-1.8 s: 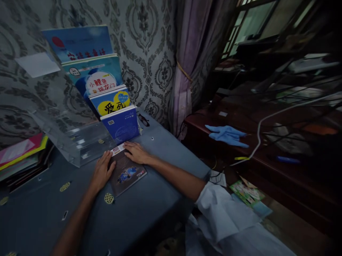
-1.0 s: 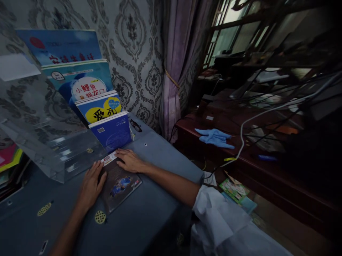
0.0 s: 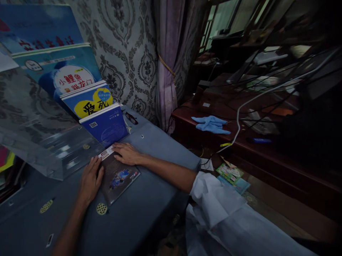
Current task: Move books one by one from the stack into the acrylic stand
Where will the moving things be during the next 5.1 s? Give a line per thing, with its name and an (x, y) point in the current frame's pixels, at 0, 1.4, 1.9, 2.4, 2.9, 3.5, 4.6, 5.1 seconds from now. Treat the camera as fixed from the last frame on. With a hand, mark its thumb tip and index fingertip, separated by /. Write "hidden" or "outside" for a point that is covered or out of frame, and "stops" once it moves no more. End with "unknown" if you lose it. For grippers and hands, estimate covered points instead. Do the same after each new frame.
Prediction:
dark blue paperback with gold title: (117, 174) (117, 174) (117, 174) (117, 174) (110, 175) (130, 216) (108, 186) (108, 186)
left hand: (103, 167)/(102, 157) (114, 154)/(117, 146) (119, 163)/(125, 155) (132, 191)/(141, 179) (124, 198)/(115, 178) (138, 255)/(133, 224) (101, 191)/(98, 185) (104, 179)/(102, 169)
right hand: (114, 156)/(111, 149) (119, 159)/(114, 154) (120, 147)/(117, 138) (119, 157)/(114, 153) (125, 169)/(118, 163) (160, 227)/(142, 203) (130, 168)/(127, 164) (127, 170)/(121, 167)

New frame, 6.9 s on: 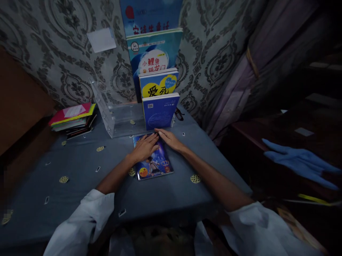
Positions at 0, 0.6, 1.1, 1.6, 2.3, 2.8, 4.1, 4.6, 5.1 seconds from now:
left hand: (158, 145)/(159, 136) (163, 178)/(179, 174) (154, 172)/(177, 168) (160, 171)/(176, 167) (144, 152)/(142, 139) (141, 145)/(139, 135) (138, 143)/(139, 135) (139, 143)/(140, 135) (138, 143)/(136, 136)
right hand: (158, 131)/(152, 129) (156, 135)/(151, 132) (157, 138)/(151, 136) (157, 143)/(152, 137) (157, 155)/(152, 142) (150, 139)/(148, 132) (137, 160)/(137, 147) (153, 140)/(152, 132) (154, 145)/(153, 136)

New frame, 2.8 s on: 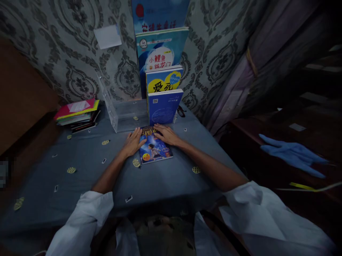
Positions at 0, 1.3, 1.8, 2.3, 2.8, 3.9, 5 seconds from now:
dark blue paperback with gold title: (154, 144) (154, 144) (154, 144) (153, 144) (156, 147) (180, 80) (167, 105)
left hand: (145, 139)/(143, 130) (142, 137)/(143, 130) (143, 137)/(144, 130) (142, 137)/(140, 131) (143, 137)/(140, 131) (162, 84)/(159, 77) (151, 105)/(151, 99)
right hand: (154, 133)/(151, 127) (142, 153)/(141, 141) (156, 135)/(155, 128) (157, 139)/(156, 131) (162, 153)/(159, 142) (185, 93)/(186, 83) (179, 108)/(177, 100)

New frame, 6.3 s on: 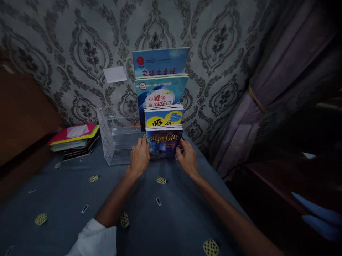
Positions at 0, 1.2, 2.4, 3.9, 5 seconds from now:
thin pink book: (75, 132) (75, 132) hidden (76, 193) (125, 213)
left hand: (147, 143)/(147, 136) (112, 153)/(118, 145) unknown
right hand: (178, 147)/(175, 137) (165, 168)/(170, 154) (144, 188)/(138, 183) (139, 191)/(135, 189) (143, 190)/(137, 182)

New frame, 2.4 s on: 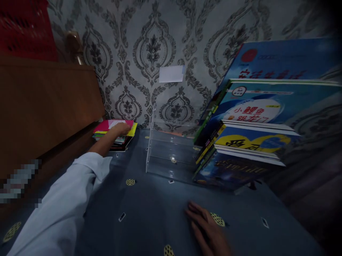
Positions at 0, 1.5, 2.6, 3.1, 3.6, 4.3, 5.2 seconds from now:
thin pink book: hidden (111, 195) outside outside outside stops
right hand: (193, 224)/(183, 212) (187, 226)/(178, 219) (194, 228)/(183, 212) (211, 217)/(200, 206) (211, 219)/(199, 206) (210, 220)/(199, 207) (222, 216)/(217, 200)

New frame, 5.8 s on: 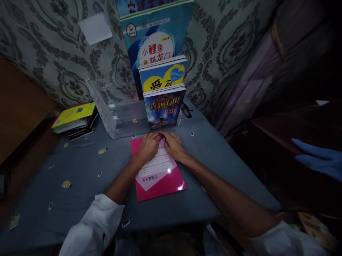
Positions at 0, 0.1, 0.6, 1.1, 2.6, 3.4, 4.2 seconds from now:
left hand: (157, 141)/(163, 136) (156, 141)/(163, 136) (137, 148)/(143, 142) (133, 147)/(139, 141) (155, 143)/(163, 136) (161, 158)/(172, 155) (157, 175)/(170, 170)
right hand: (165, 142)/(158, 133) (163, 142)/(157, 134) (161, 142)/(157, 135) (161, 142)/(157, 134) (168, 137)/(160, 127) (164, 139)/(158, 131) (166, 155)/(160, 147)

